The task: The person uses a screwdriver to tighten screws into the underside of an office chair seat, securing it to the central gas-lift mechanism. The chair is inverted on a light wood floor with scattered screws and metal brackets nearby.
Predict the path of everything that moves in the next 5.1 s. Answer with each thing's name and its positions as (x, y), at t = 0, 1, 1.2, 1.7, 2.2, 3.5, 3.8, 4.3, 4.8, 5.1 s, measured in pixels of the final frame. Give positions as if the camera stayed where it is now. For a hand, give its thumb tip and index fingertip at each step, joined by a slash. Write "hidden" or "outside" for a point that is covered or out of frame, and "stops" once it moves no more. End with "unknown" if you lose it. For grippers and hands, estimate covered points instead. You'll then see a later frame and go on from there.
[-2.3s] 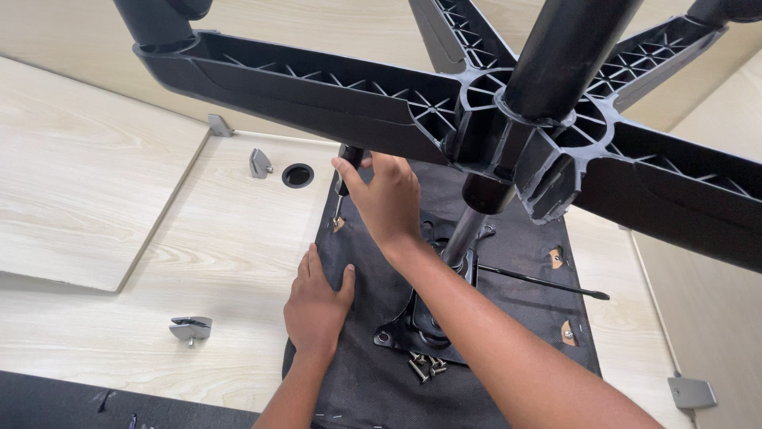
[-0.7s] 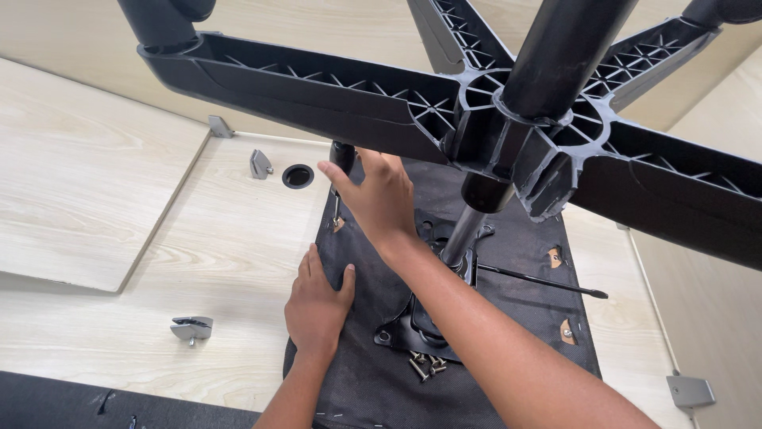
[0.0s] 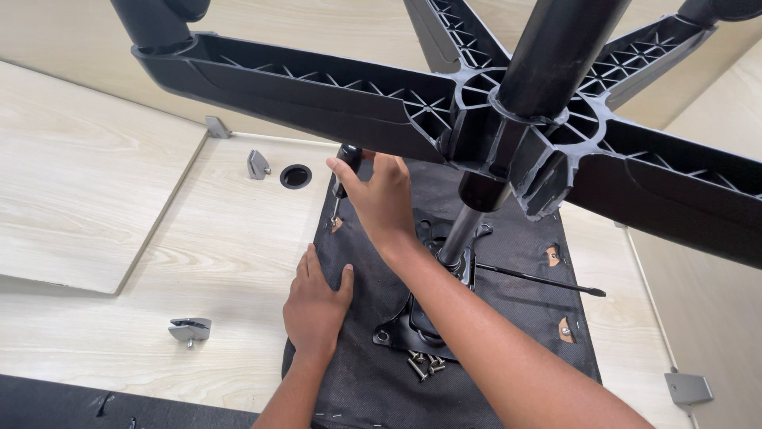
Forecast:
right hand: (329, 159)/(345, 167) (336, 153)/(340, 156) (320, 159)/(334, 171) (329, 161)/(343, 186) (339, 149)/(347, 155) (326, 160)/(337, 170) (342, 157)/(340, 168) (331, 156)/(340, 163) (341, 155)/(346, 169) (319, 162)/(336, 176)

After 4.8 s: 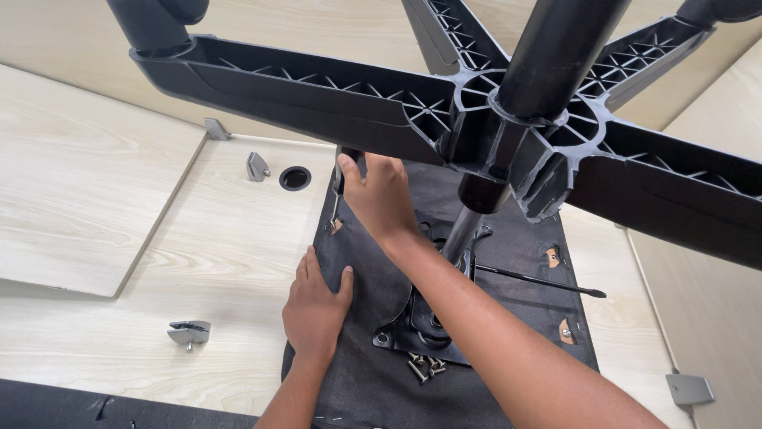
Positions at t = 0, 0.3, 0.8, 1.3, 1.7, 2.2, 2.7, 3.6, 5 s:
right hand: (340, 156)/(345, 170) (318, 163)/(335, 177) (339, 160)/(348, 155) (338, 165)/(344, 181) (319, 170)/(339, 166) (331, 162)/(345, 184) (341, 155)/(347, 161) (333, 159)/(350, 172) (334, 150)/(342, 162)

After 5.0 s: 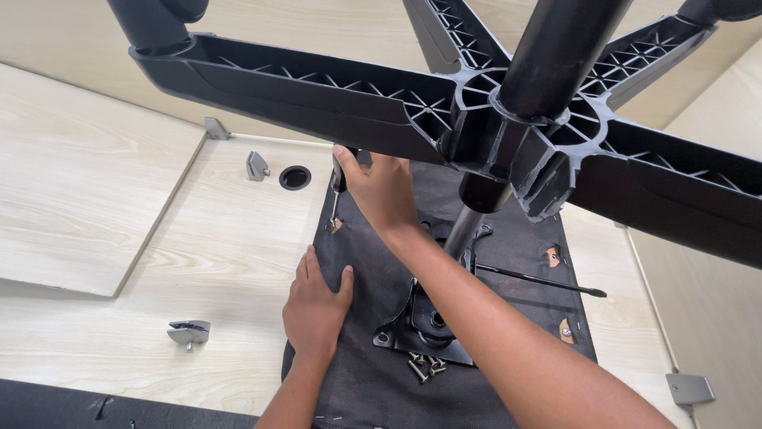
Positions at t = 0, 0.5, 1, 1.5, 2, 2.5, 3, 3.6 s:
right hand: (334, 148)/(342, 160) (334, 146)/(346, 157) (327, 155)/(343, 155) (337, 157)/(355, 173) (350, 152)/(354, 172) (342, 154)/(356, 164) (332, 153)/(343, 165) (339, 154)/(349, 169)

